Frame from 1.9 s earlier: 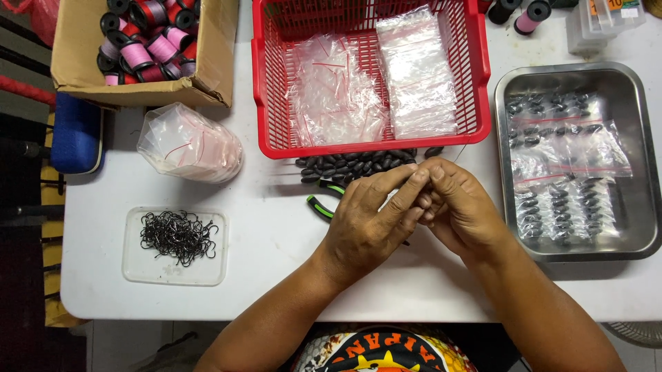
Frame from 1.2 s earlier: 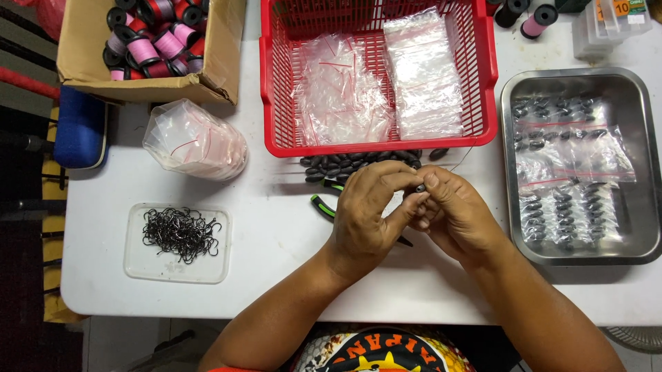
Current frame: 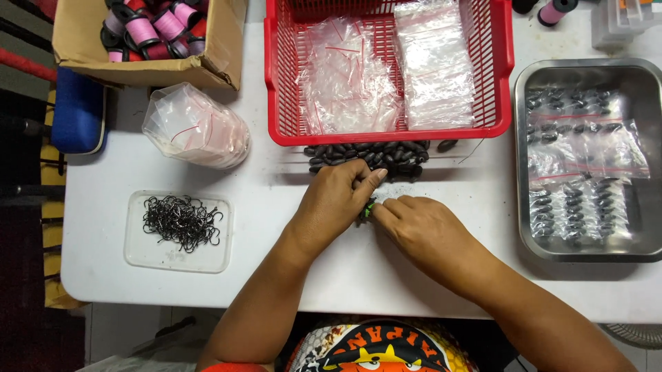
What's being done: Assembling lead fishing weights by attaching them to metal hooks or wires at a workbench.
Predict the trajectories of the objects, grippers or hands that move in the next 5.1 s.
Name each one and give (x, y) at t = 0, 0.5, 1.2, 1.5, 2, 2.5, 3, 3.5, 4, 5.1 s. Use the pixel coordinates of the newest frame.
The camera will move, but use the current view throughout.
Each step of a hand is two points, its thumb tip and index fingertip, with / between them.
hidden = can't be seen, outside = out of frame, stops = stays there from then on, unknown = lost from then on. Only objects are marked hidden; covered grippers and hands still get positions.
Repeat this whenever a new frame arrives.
dark oval lead fishing weight: (397, 200) (415, 180) (423, 176) (429, 175) (403, 201) hidden hidden hidden hidden hidden
left hand: (380, 172)/(369, 192) (383, 173)/(376, 181) (418, 203)/(432, 176) (418, 201)/(430, 174) (394, 173)/(397, 169) (391, 171)/(393, 165) (388, 169)/(388, 163) stops
right hand: (387, 218)/(387, 223) (413, 189)/(408, 175) (419, 183)/(416, 169) (426, 180)/(420, 166) (409, 206)/(397, 195) (387, 218)/(385, 219) (392, 224)/(392, 230) (387, 219)/(387, 227) (400, 214)/(384, 206) (392, 228)/(388, 230)

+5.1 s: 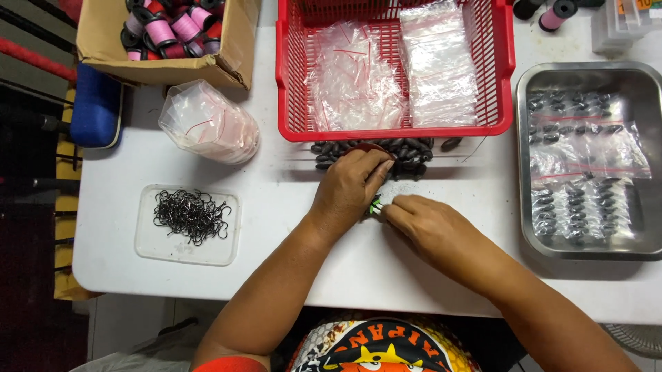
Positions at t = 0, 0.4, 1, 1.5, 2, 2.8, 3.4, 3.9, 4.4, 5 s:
right hand: (397, 223)/(393, 225) (388, 212)/(389, 214) (394, 216)/(393, 219) (389, 211)/(389, 213) (395, 219)/(387, 218) (392, 216)/(391, 220) (393, 218)/(386, 211) (404, 222)/(396, 221) stops

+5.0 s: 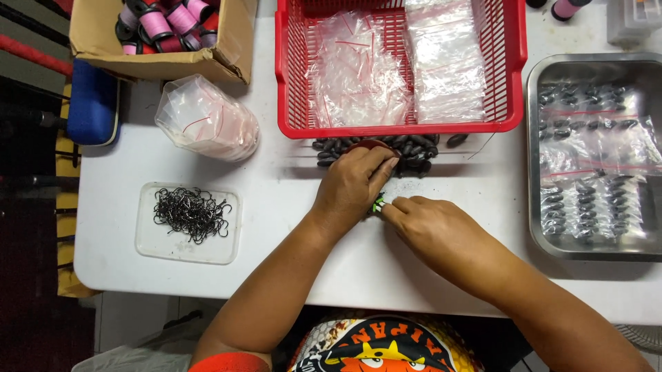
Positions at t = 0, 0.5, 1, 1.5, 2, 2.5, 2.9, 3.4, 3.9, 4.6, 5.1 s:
dark oval lead fishing weight: hidden hidden hidden hidden hidden hidden (439, 164) (441, 157) (415, 173) hidden hidden
left hand: (397, 161)/(397, 157) (397, 160)/(397, 156) (397, 161)/(396, 157) (397, 159)/(396, 156) (398, 159)/(397, 157) (398, 159)/(397, 157) (423, 191)/(427, 157) (424, 188)/(445, 164) (413, 172)/(403, 174) (403, 163)/(390, 157) (400, 164)/(388, 155)
right hand: (408, 222)/(396, 221) (412, 224)/(398, 223) (404, 220)/(396, 219) (405, 221)/(392, 217) (405, 221)/(394, 218) (406, 215)/(399, 214) (440, 172)/(436, 156) (447, 158)/(439, 149) (424, 182)/(419, 166) (401, 212)/(397, 219) (403, 213)/(399, 222)

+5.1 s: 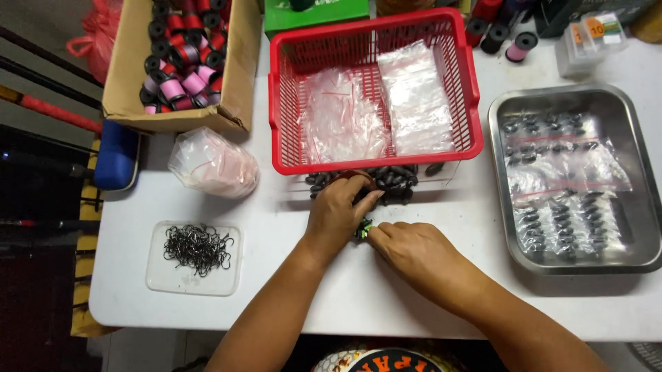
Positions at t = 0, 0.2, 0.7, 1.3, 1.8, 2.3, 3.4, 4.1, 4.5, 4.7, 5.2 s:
left hand: (382, 193)/(371, 186) (380, 193)/(371, 185) (387, 193)/(380, 194) (385, 190)/(376, 195) (384, 190)/(376, 192) (381, 186)/(375, 187) (367, 179)/(369, 188) (368, 175)/(369, 190) (368, 180)/(369, 190) (369, 180)/(371, 188) (374, 177)/(373, 191)
right hand: (387, 238)/(384, 247) (386, 244)/(388, 249) (381, 224)/(386, 226) (382, 224)/(383, 225) (384, 224)/(381, 222) (389, 218)/(393, 228) (388, 221)/(383, 218) (379, 234)/(378, 243) (383, 245)/(385, 250) (381, 249)/(388, 250) (433, 193)/(432, 175)

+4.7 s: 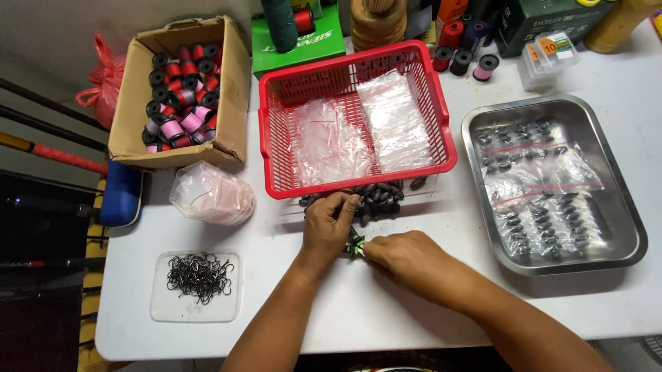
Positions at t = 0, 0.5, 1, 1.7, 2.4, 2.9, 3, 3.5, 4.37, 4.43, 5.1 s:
right hand: (374, 264)/(381, 264) (414, 206)/(412, 189) (376, 252)/(370, 250) (375, 254)/(371, 264) (373, 270)/(372, 273) (384, 245)/(378, 239) (381, 256)/(377, 253) (373, 259)/(370, 259) (377, 258)/(368, 260) (376, 258)/(368, 261) (396, 234)/(380, 215)

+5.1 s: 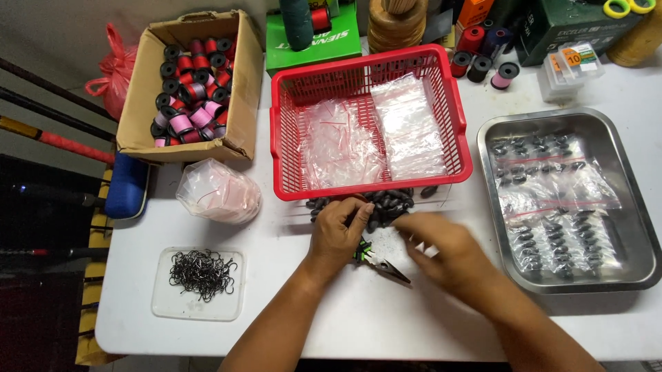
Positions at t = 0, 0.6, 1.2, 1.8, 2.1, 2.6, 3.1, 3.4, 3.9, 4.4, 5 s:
left hand: (371, 202)/(369, 215) (404, 240)/(402, 206) (374, 212)/(378, 208) (376, 209)/(376, 210) (377, 209)/(377, 209) (374, 208)/(374, 210) (398, 236)/(394, 205) (407, 248)/(402, 209) (402, 246)/(403, 221) (378, 211)/(378, 213) (377, 209)/(374, 212)
right hand: (405, 242)/(390, 222) (410, 219)/(411, 205) (385, 260)/(375, 248) (384, 261)/(375, 266) (390, 266)/(379, 271) (383, 264)/(373, 269) (408, 221)/(408, 206) (410, 220)/(409, 206) (409, 215)/(407, 205) (377, 254)/(376, 257) (388, 260)/(382, 270)

